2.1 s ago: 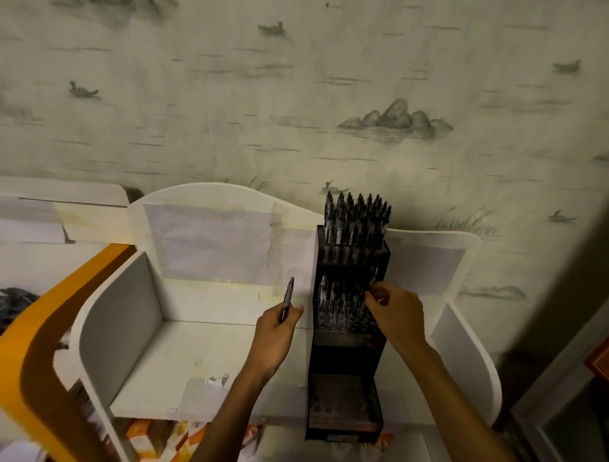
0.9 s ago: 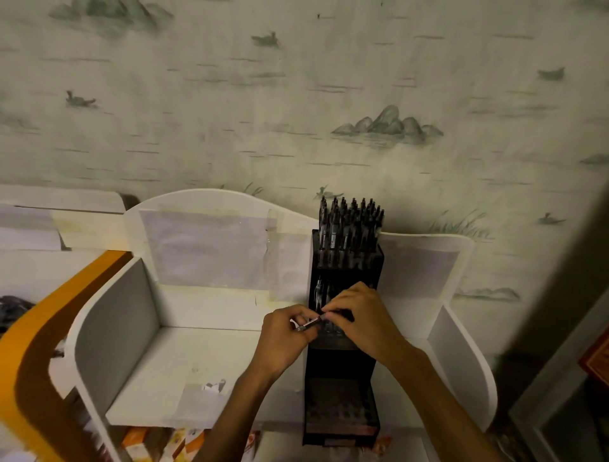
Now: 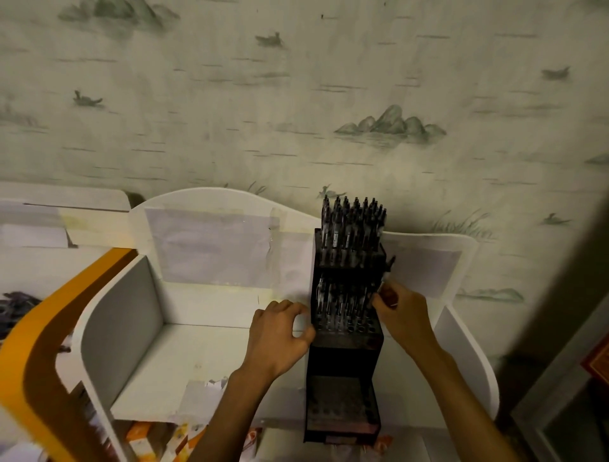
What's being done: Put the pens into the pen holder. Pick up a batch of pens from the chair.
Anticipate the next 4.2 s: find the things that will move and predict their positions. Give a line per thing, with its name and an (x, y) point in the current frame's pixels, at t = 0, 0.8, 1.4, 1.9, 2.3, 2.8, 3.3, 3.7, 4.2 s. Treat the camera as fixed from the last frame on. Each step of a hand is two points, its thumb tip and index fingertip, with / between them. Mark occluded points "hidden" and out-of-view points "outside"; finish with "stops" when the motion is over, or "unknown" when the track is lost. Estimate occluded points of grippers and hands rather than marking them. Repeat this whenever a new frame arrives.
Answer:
black gel pen: (384, 278) (373, 309) hidden hidden hidden hidden hidden hidden hidden
left hand: (311, 321)/(310, 309) (309, 327)/(308, 314) (302, 333)/(299, 319) (169, 357)/(173, 332) outside outside outside outside outside/(10, 336)
right hand: (373, 296)/(375, 298) (370, 312)/(373, 318) (352, 322)/(354, 322) (208, 346)/(212, 329) outside outside outside outside (2, 353)/(9, 340)

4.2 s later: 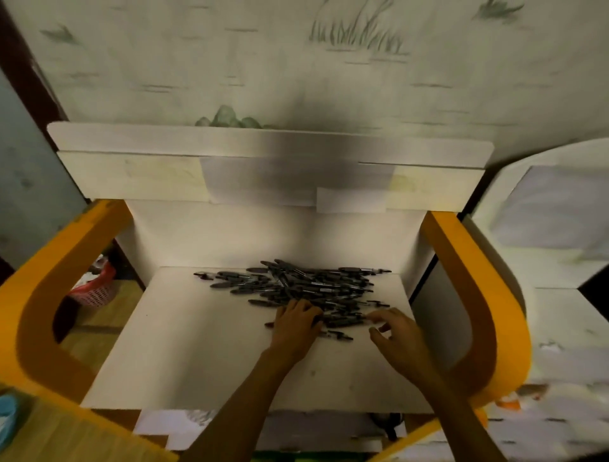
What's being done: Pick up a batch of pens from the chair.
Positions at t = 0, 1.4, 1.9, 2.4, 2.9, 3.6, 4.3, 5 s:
bunch of black gel pens: (306, 321) (296, 322) (314, 317) (325, 319) (301, 289) (262, 305) (268, 309) (333, 264)
left hand: (322, 318)/(322, 308) (305, 327)/(300, 314) (318, 318)/(314, 316) (345, 322)/(337, 311) (309, 299)/(306, 301) (275, 302)/(271, 305) (280, 311)/(276, 314) (344, 273)/(341, 288)
right hand: (369, 330)/(364, 316) (374, 316)/(368, 304) (377, 318)/(371, 305) (378, 315)/(372, 304) (352, 312)/(351, 289) (327, 305)/(329, 279) (331, 308)/(331, 281) (375, 290)/(372, 273)

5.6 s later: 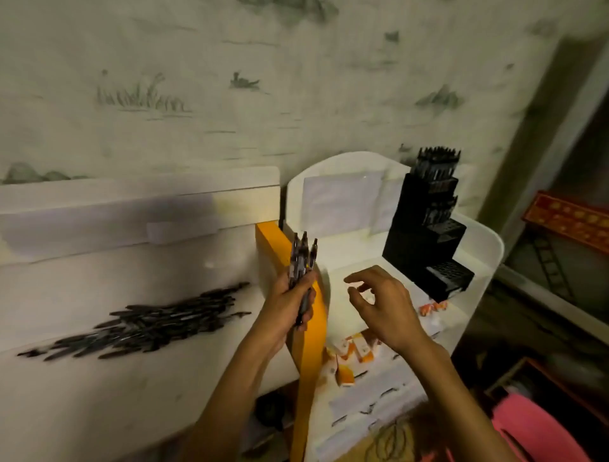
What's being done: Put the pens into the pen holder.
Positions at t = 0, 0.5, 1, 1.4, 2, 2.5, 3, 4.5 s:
bunch of black gel pens: (301, 269) (439, 288) (441, 256) (423, 231) (437, 216) (432, 216) (425, 220) (428, 211)
black gel pen: hidden hidden hidden hidden hidden hidden (428, 213) (435, 202)
left hand: (315, 274)/(312, 284) (456, 296)/(453, 306) (456, 262)/(450, 262) (435, 237)/(432, 239) (450, 221)/(446, 222) (443, 219)/(439, 226) (435, 224)/(432, 231) (437, 213)/(433, 220)
right hand: (349, 290)/(344, 281) (486, 316)/(475, 308) (486, 276)/(477, 270) (466, 244)/(458, 239) (454, 208)/(450, 210) (463, 194)/(457, 197) (455, 198)/(453, 200) (443, 209)/(442, 213)

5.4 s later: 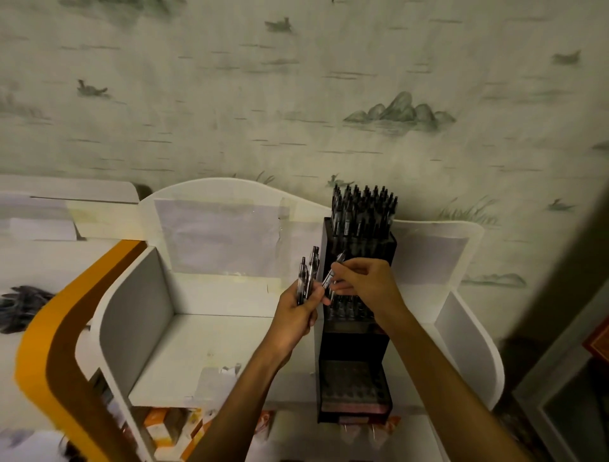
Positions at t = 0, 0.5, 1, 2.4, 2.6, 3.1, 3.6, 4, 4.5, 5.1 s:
bunch of black gel pens: (307, 278) (293, 275) (292, 274) (315, 279) (318, 280) (303, 281) (304, 282) (305, 282) (318, 283) (329, 289)
black gel pen: (331, 273) (357, 270) (346, 283) hidden hidden hidden hidden hidden hidden hidden
black gel pen: hidden hidden (307, 268) (336, 278) (341, 276) (366, 274) (358, 283) (355, 295) hidden hidden
left hand: (318, 286)/(325, 288) (303, 282)/(303, 293) (300, 277)/(309, 276) (327, 284)/(334, 295) (327, 286)/(335, 298) (311, 288)/(320, 302) (312, 288)/(321, 305) (313, 287)/(321, 302) (326, 289)/(334, 306) (341, 295)/(345, 311)
right hand: (335, 265)/(333, 267) (360, 255)/(359, 259) (347, 271)/(348, 270) (338, 270)/(338, 274) (348, 267)/(344, 269) (379, 256)/(376, 254) (361, 271)/(358, 274) (355, 282)/(355, 293) (358, 283)/(359, 294) (358, 262)/(354, 260)

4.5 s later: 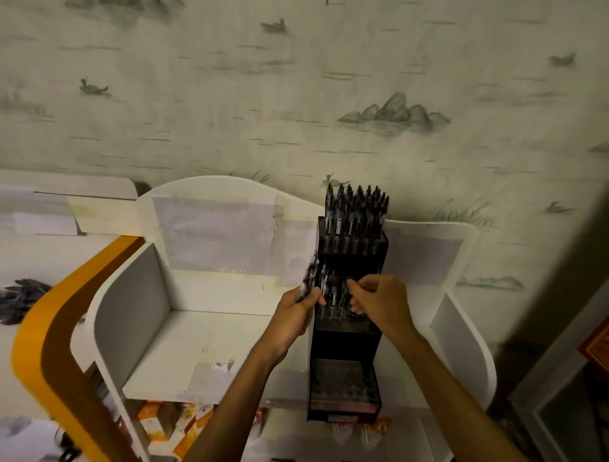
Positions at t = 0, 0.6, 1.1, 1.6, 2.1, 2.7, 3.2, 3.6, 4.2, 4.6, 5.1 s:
black gel pen: hidden (340, 265) (366, 269) (359, 282) (359, 288) (357, 300) hidden hidden hidden hidden hidden
black gel pen: hidden hidden hidden hidden hidden hidden (327, 283) (344, 275) (371, 272) (369, 284) (366, 297)
left hand: (316, 286)/(323, 303) (330, 293)/(333, 309) (309, 282)/(316, 305) (305, 280)/(312, 290) (316, 280)/(317, 295) (318, 285)/(319, 298) (330, 287)/(333, 295) (330, 299)/(332, 293) (322, 296)/(322, 285) (323, 298)/(324, 288) (325, 300)/(324, 290)
right hand: (348, 281)/(349, 293) (347, 260)/(344, 258) (371, 257)/(372, 253) (360, 272)/(360, 269) (358, 279)/(357, 279) (355, 288)/(362, 305) (337, 272)/(336, 273) (358, 261)/(352, 263) (378, 258)/(375, 257) (372, 270)/(370, 269) (368, 283)/(368, 296)

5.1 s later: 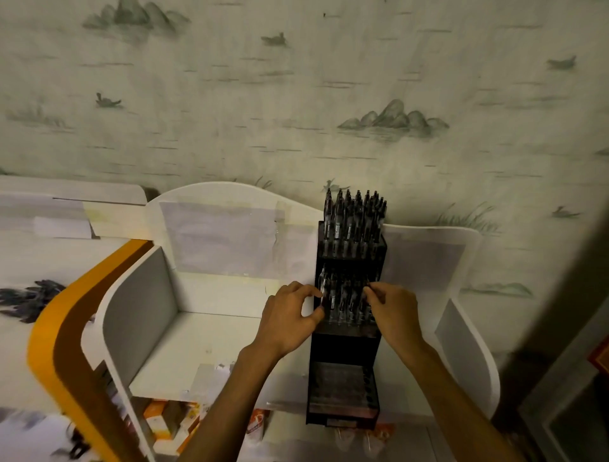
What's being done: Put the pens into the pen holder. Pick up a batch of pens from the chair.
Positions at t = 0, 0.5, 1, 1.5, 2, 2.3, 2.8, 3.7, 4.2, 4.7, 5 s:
left hand: (322, 303)/(322, 293) (294, 319)/(291, 305) (154, 374)/(153, 350) outside outside outside outside outside outside/(13, 296) (3, 316)/(24, 295) (10, 313)/(28, 293)
right hand: (366, 287)/(366, 300) (338, 314)/(335, 313) (199, 358)/(196, 345) outside outside outside outside (18, 305)/(24, 303) (20, 299)/(23, 297) (24, 299)/(28, 296) (27, 299)/(31, 296)

